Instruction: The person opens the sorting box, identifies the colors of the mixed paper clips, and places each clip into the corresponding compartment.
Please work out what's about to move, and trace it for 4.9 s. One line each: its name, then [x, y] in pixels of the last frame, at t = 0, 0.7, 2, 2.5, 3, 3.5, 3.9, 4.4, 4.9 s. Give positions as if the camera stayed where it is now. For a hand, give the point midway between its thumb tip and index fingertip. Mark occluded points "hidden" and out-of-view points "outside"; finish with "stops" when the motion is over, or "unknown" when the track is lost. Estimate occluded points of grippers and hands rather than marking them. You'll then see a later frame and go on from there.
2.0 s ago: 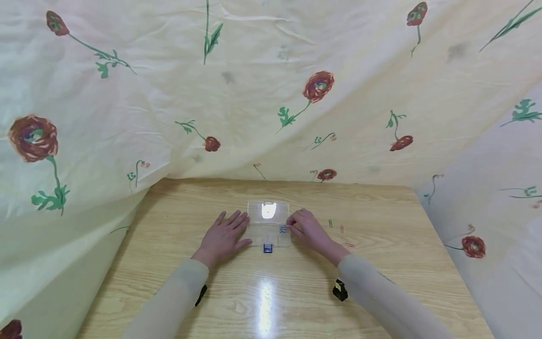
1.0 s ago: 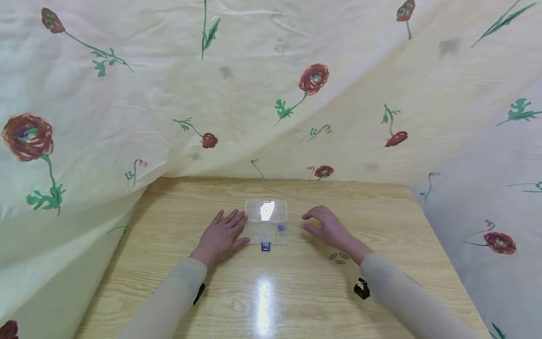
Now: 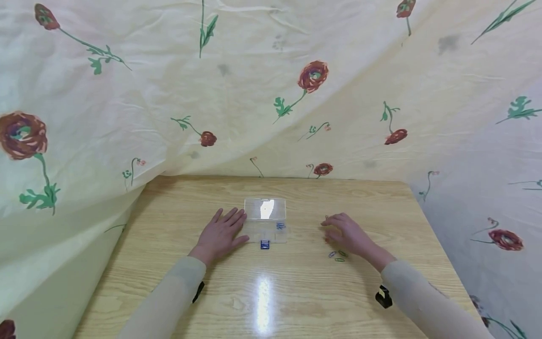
red paper clip: [323, 229] [327, 232] [314, 231] [283, 219] [272, 219] stops
right hand: [333, 230] [335, 234] [325, 231] [294, 221] [283, 220] [299, 212] [320, 209] [334, 211] [336, 214]

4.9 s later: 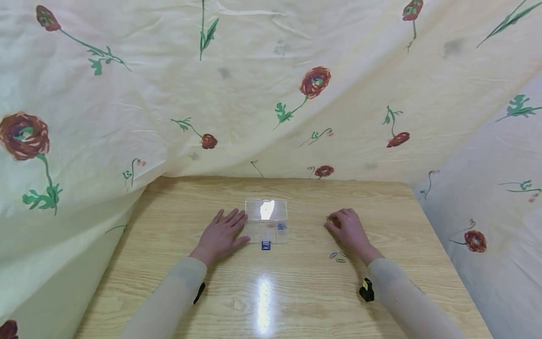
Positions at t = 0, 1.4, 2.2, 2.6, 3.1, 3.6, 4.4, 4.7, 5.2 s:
green paper clip: [328, 219] [325, 219] [322, 223] [322, 224] [322, 225] [321, 224] [269, 219] [263, 220] [263, 226]
right hand: [336, 222] [334, 220] [332, 224] [332, 225] [333, 226] [331, 223] [280, 221] stops

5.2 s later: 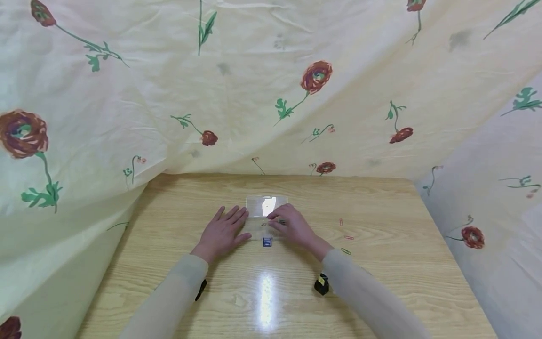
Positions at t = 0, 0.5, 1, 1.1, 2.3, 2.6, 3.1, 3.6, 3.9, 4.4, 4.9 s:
blue paper clip: hidden hidden hidden hidden [333, 253] [333, 251] [332, 248] [302, 229] [287, 224] [283, 227] hidden
right hand: [277, 222] [314, 234] [336, 243] [338, 245] [341, 254] [343, 252] [341, 247] [313, 230] [298, 225] [296, 223] [330, 225]

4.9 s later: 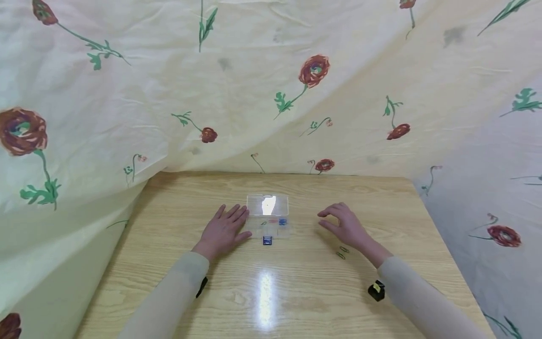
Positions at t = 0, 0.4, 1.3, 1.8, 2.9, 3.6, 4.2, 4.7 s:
green paper clip: [341, 255] [341, 255] [342, 251] [342, 248] [336, 236] [298, 213] [269, 213] [264, 218]
right hand: [328, 220] [341, 234] [346, 254] [351, 250] [347, 236] [310, 212] [280, 212] [283, 210]

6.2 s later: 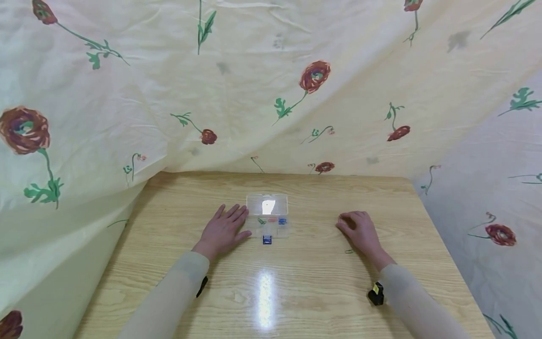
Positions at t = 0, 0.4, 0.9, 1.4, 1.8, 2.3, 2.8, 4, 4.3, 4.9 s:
red paper clip: hidden [338, 221] [334, 221] [334, 221] [333, 221] [331, 223] [308, 217] [273, 220] stops
right hand: [348, 220] [347, 222] [344, 223] [345, 221] [344, 222] [342, 223] [320, 217] [299, 215] [321, 216] [354, 220]

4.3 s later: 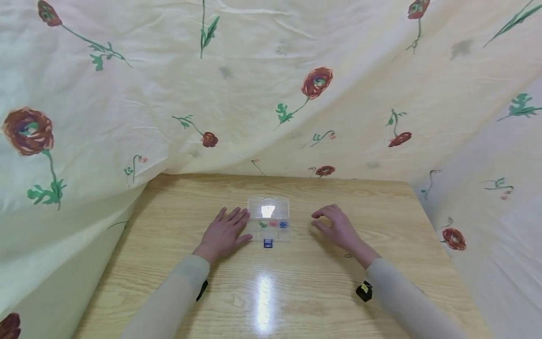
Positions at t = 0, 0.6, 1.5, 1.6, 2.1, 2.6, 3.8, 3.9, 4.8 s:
right hand: [321, 221] [355, 226] [356, 234] [356, 235] [358, 233] [355, 241] [355, 238] stops

